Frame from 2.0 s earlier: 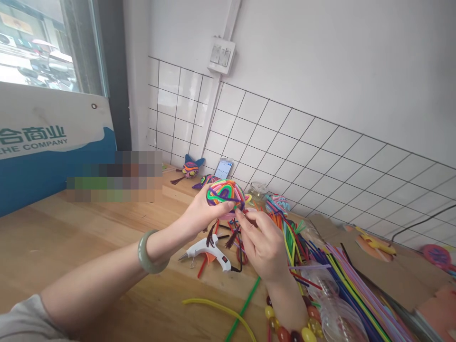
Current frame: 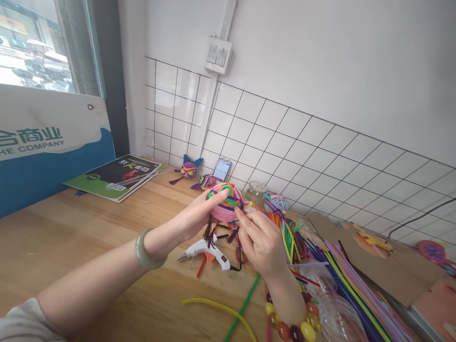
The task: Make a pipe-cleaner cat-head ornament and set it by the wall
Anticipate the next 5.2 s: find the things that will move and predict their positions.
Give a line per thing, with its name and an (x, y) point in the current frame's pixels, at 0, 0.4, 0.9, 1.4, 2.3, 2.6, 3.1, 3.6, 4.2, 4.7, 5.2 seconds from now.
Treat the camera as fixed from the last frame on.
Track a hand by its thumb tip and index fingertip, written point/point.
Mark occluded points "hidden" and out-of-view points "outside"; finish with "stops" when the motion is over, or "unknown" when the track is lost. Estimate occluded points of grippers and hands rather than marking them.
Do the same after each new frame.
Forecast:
multicolored pipe-cleaner cat head: (226, 201) (224, 200) (224, 199) (223, 201) (224, 205) (224, 206) (225, 215) (226, 219) (227, 218) (231, 220) (233, 218)
long green pipe cleaner: (234, 204) (233, 206) (233, 209) (232, 212) (234, 218) (232, 218) (235, 227) (255, 236) (259, 237) (263, 241) (265, 237)
right hand: (245, 224)/(232, 206) (243, 224)/(229, 208) (242, 223)/(228, 210) (243, 223)/(233, 217) (238, 227)/(235, 224) (242, 226)/(233, 223) (243, 232)/(234, 232) (244, 234)/(245, 237) (244, 236)/(243, 232) (248, 239)/(248, 240) (251, 235)/(252, 238)

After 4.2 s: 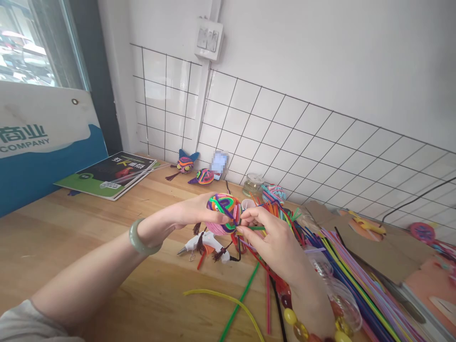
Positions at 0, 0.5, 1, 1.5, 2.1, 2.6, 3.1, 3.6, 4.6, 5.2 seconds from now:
multicolored pipe-cleaner cat head: (224, 211) (229, 213) (230, 211) (230, 207) (229, 204) (230, 205) (230, 202) (229, 199) stops
long green pipe cleaner: (256, 228) (261, 231) (263, 228) (262, 223) (248, 219) (246, 218) (254, 218) (257, 221) (258, 221) (258, 225)
left hand: (231, 222)/(235, 216) (235, 233)/(239, 208) (240, 231)/(238, 205) (243, 219)/(245, 205) (236, 200)/(243, 195) (222, 183)/(242, 194) (240, 213)/(241, 194) (239, 215)/(236, 187) (239, 212)/(233, 186) (238, 209)/(230, 188)
right hand: (242, 228)/(241, 223) (246, 231)/(246, 231) (249, 227)/(250, 230) (251, 221)/(249, 221) (243, 218)/(241, 222) (244, 217)/(244, 222) (245, 216)/(245, 221) (245, 213)/(245, 220) (245, 211)/(245, 220) (241, 211)/(240, 219)

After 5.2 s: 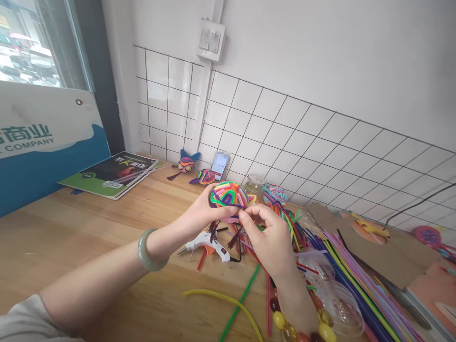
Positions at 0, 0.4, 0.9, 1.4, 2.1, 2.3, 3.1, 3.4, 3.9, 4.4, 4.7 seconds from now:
multicolored pipe-cleaner cat head: (229, 199) (227, 198) (228, 198) (228, 197) (225, 196) (224, 195) (224, 194) (224, 196) (227, 199) (228, 193) (228, 189)
long green pipe cleaner: (259, 226) (256, 225) (258, 224) (257, 225) (251, 222) (250, 220) (233, 206) (233, 207) (235, 203) (241, 213) (241, 218)
left hand: (239, 209)/(231, 189) (236, 204)/(229, 188) (240, 215)/(232, 187) (238, 208)/(232, 186) (237, 205)/(226, 186) (236, 204)/(224, 183) (235, 201)/(229, 184) (233, 200)/(233, 187) (232, 194)/(240, 190) (231, 199)/(232, 180) (228, 201)/(229, 177)
right hand: (242, 212)/(241, 220) (241, 212)/(239, 215) (244, 211)/(241, 217) (243, 211)/(240, 217) (241, 214)/(237, 214) (243, 213)/(235, 212) (241, 216)/(229, 211) (241, 215)/(231, 210) (245, 213)/(235, 207) (244, 216)/(237, 212) (242, 223)/(235, 215)

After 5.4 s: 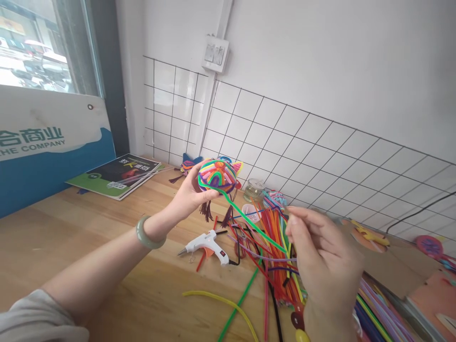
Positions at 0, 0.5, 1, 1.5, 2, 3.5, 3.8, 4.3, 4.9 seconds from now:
multicolored pipe-cleaner cat head: (217, 177) (200, 170) (200, 168) (203, 171) (204, 171) (208, 168) (204, 165) (196, 157) (205, 165)
white hot glue gun: (207, 242) (207, 242) (207, 242) (207, 242) (207, 242) (210, 234) (254, 207) (283, 195) (286, 194)
long green pipe cleaner: (249, 222) (240, 183) (240, 193) (243, 196) (243, 197) (256, 203) (255, 205) (244, 182) (245, 220)
left hand: (220, 193)/(213, 163) (204, 166)/(200, 160) (213, 178)/(196, 158) (218, 186)/(196, 156) (219, 186)/(197, 157) (203, 169)/(209, 160) (197, 167)/(205, 154) (178, 151)/(202, 149) (195, 168)/(207, 153)
right hand: (291, 218)/(287, 213) (274, 216)/(271, 216) (242, 222)/(245, 222) (241, 221)/(242, 218) (237, 222)/(234, 223) (209, 240)/(218, 247) (249, 206)/(248, 216) (284, 196)/(273, 203) (285, 203)/(271, 209)

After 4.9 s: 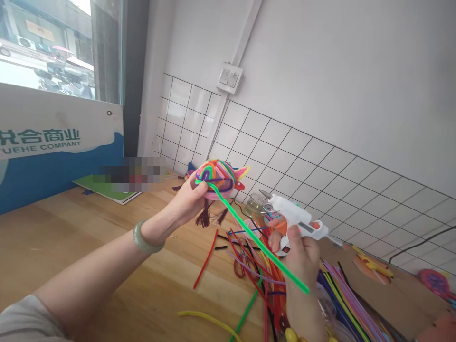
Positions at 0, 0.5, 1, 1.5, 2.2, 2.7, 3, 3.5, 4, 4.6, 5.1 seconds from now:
multicolored pipe-cleaner cat head: (217, 180) (224, 187) (224, 187) (224, 187) (223, 186) stops
white hot glue gun: (294, 215) (275, 239) (268, 238) (268, 237) (268, 237) (268, 237) (265, 237) (267, 237) (268, 237) (274, 236) (294, 217)
long green pipe cleaner: (253, 237) (255, 252) (252, 257) (251, 256) (250, 255) (250, 255) (248, 256) (249, 255) (248, 252) (251, 252) (257, 238)
left hand: (208, 182)/(218, 167) (219, 199)/(220, 172) (222, 202)/(220, 174) (223, 202)/(220, 172) (223, 201)/(219, 172) (222, 201)/(219, 172) (223, 202)/(218, 172) (223, 202)/(219, 172) (223, 201)/(219, 174) (221, 198)/(218, 174) (218, 192)/(218, 172)
right hand: (292, 224)/(277, 229) (264, 243)/(264, 240) (259, 245)/(257, 237) (259, 246)/(259, 236) (259, 246)/(259, 239) (260, 245)/(259, 243) (257, 246)/(258, 237) (258, 245)/(257, 237) (258, 245)/(258, 237) (262, 244)/(262, 240) (303, 225)/(280, 225)

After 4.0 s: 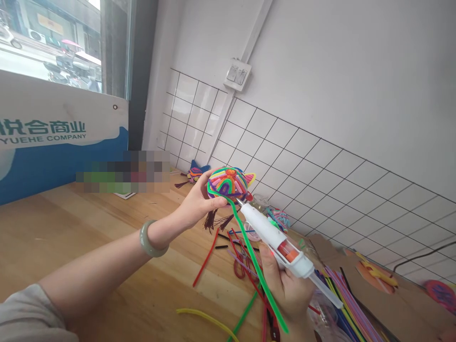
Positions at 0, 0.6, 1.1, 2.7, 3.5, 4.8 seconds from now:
multicolored pipe-cleaner cat head: (227, 184) (227, 184) (225, 183) (233, 199) (239, 215) (238, 214)
white hot glue gun: (274, 239) (280, 239) (302, 220) (208, 253) stops
long green pipe cleaner: (252, 254) (254, 253) (260, 239) (262, 253) (253, 237) (267, 297)
left hand: (227, 200)/(224, 172) (225, 197)/(223, 172) (223, 191)/(222, 170) (236, 201)/(235, 186) (247, 219)/(242, 201) (246, 231)/(241, 201)
right hand: (262, 247)/(262, 238) (266, 246)/(265, 242) (310, 228)/(285, 227) (250, 226)/(244, 231) (250, 229)/(247, 234) (247, 229)/(246, 237)

